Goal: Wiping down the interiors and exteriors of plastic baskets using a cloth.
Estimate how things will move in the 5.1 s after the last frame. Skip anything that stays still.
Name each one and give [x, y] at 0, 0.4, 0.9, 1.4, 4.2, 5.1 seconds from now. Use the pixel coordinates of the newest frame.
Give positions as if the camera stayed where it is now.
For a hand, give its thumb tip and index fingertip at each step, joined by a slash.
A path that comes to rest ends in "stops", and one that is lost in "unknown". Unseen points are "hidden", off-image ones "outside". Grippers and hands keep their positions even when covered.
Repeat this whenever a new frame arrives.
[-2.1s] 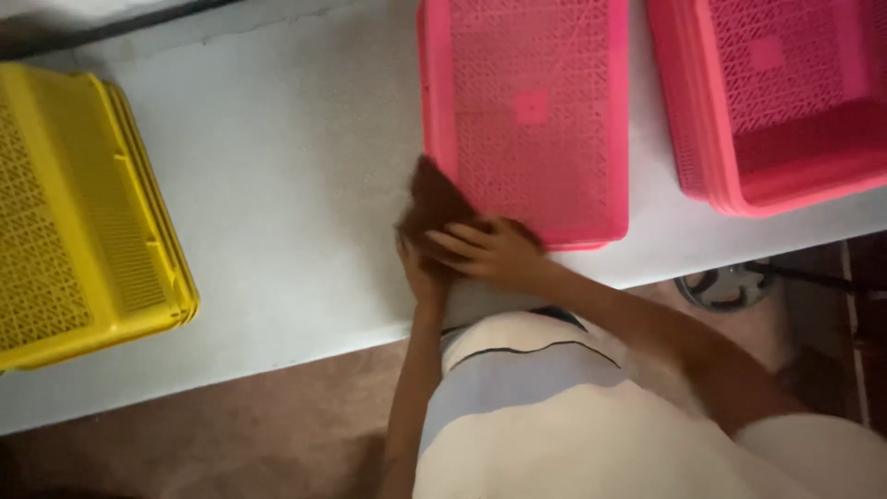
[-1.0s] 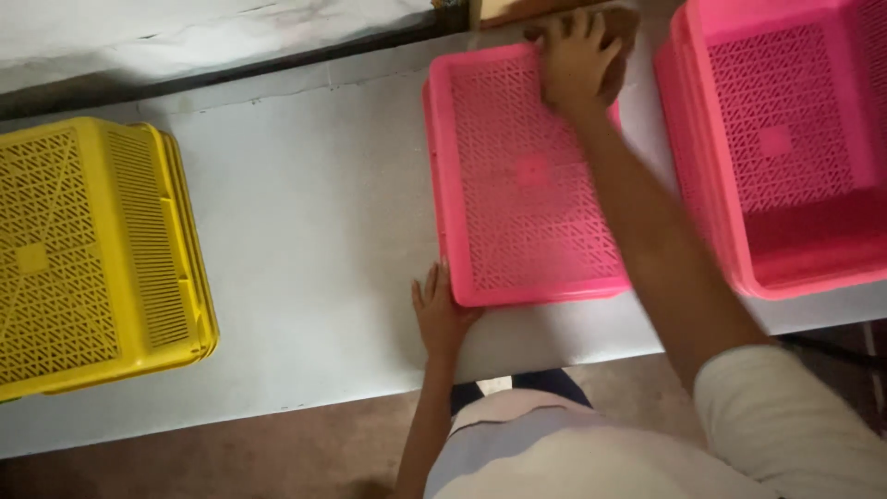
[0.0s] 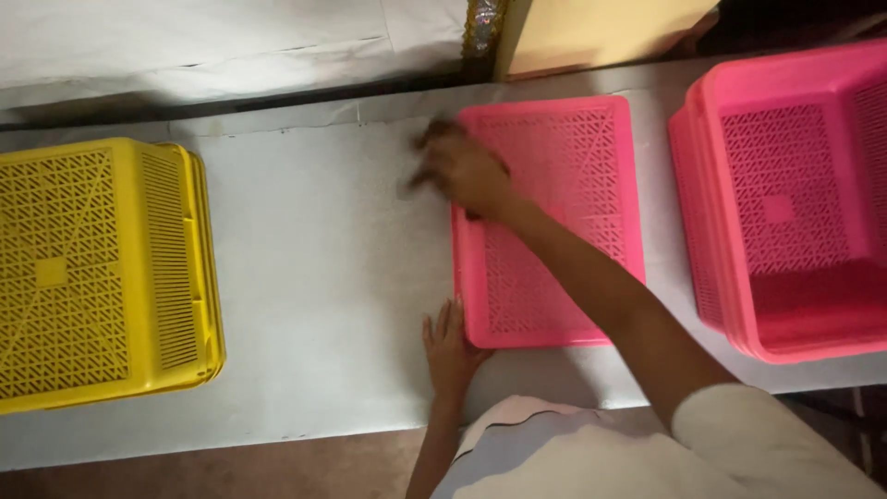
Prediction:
pink plastic basket: [549, 222] [570, 228] [577, 229] [648, 269] [499, 253] [487, 243]
brown cloth: [446, 155] [628, 150] [657, 315] [635, 442] [702, 311] [617, 203]
left hand: [500, 342]/[460, 299] [497, 340]/[467, 294] [496, 345]/[467, 302] [502, 339]/[499, 319] [506, 330]/[487, 304] [590, 357]/[565, 344]
right hand: [433, 174]/[430, 155] [635, 176]/[633, 138] [627, 298]/[658, 280] [665, 484]/[652, 441] [707, 338]/[703, 327] [617, 228]/[652, 180]

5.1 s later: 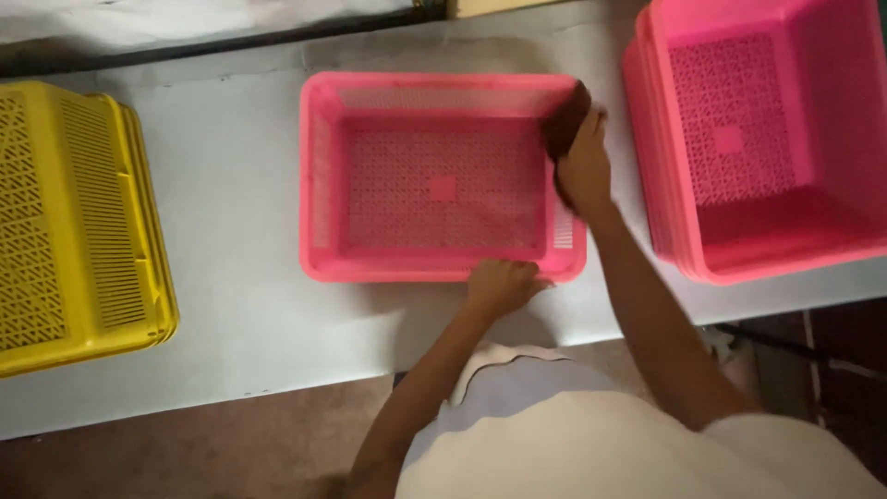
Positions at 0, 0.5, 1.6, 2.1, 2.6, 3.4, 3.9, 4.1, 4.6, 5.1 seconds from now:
pink plastic basket: [442, 180] [485, 161] [436, 191] [432, 176] [427, 185] [446, 220] [455, 206] [483, 212] [497, 212] [494, 222]
brown cloth: [567, 132] [588, 311] [451, 51] [532, 194] [617, 231] [503, 99] [597, 256] [660, 270] [509, 120] [418, 105]
left hand: [549, 284]/[525, 276] [520, 296]/[500, 285] [524, 288]/[543, 279] [526, 277]/[536, 268] [466, 267]/[446, 252] [514, 294]/[521, 289] [507, 297]/[518, 288] [476, 283]/[478, 257] [368, 212]/[354, 192] [354, 220]/[345, 190]
right hand: [569, 158]/[598, 105] [583, 302]/[582, 286] [456, 61]/[439, 9] [547, 209]/[546, 161] [640, 245]/[638, 232] [499, 112]/[492, 54] [606, 262]/[623, 240] [671, 271]/[676, 272] [501, 138]/[496, 97] [426, 118]/[429, 91]

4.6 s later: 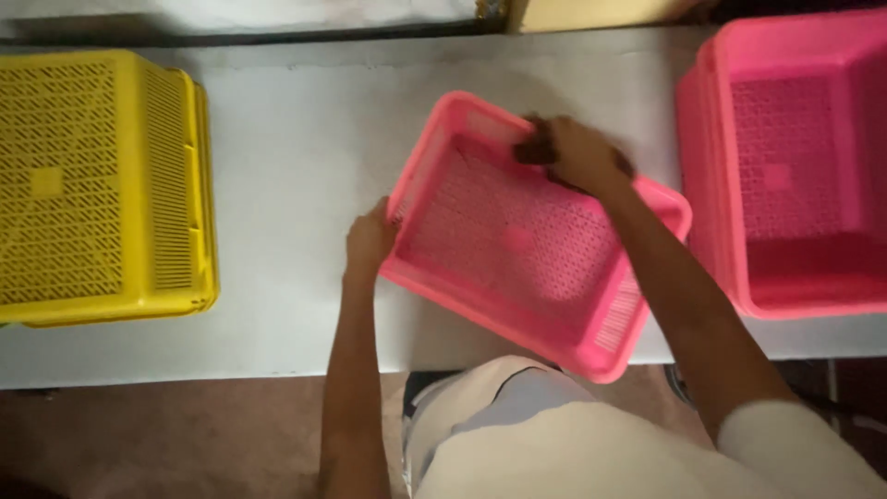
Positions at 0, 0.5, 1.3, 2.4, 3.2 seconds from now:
pink plastic basket: [527, 236] [524, 246] [533, 248] [532, 251] [349, 124]
brown cloth: [554, 150] [468, 124] [449, 252] [462, 289] [587, 272]
left hand: [402, 221]/[391, 199] [389, 227]/[384, 196] [404, 219]/[396, 201] [407, 222]/[397, 202] [275, 232]/[239, 227]
right hand: [543, 166]/[544, 125] [474, 138]/[480, 112] [444, 283]/[436, 263] [458, 288]/[448, 267] [503, 242]/[526, 214]

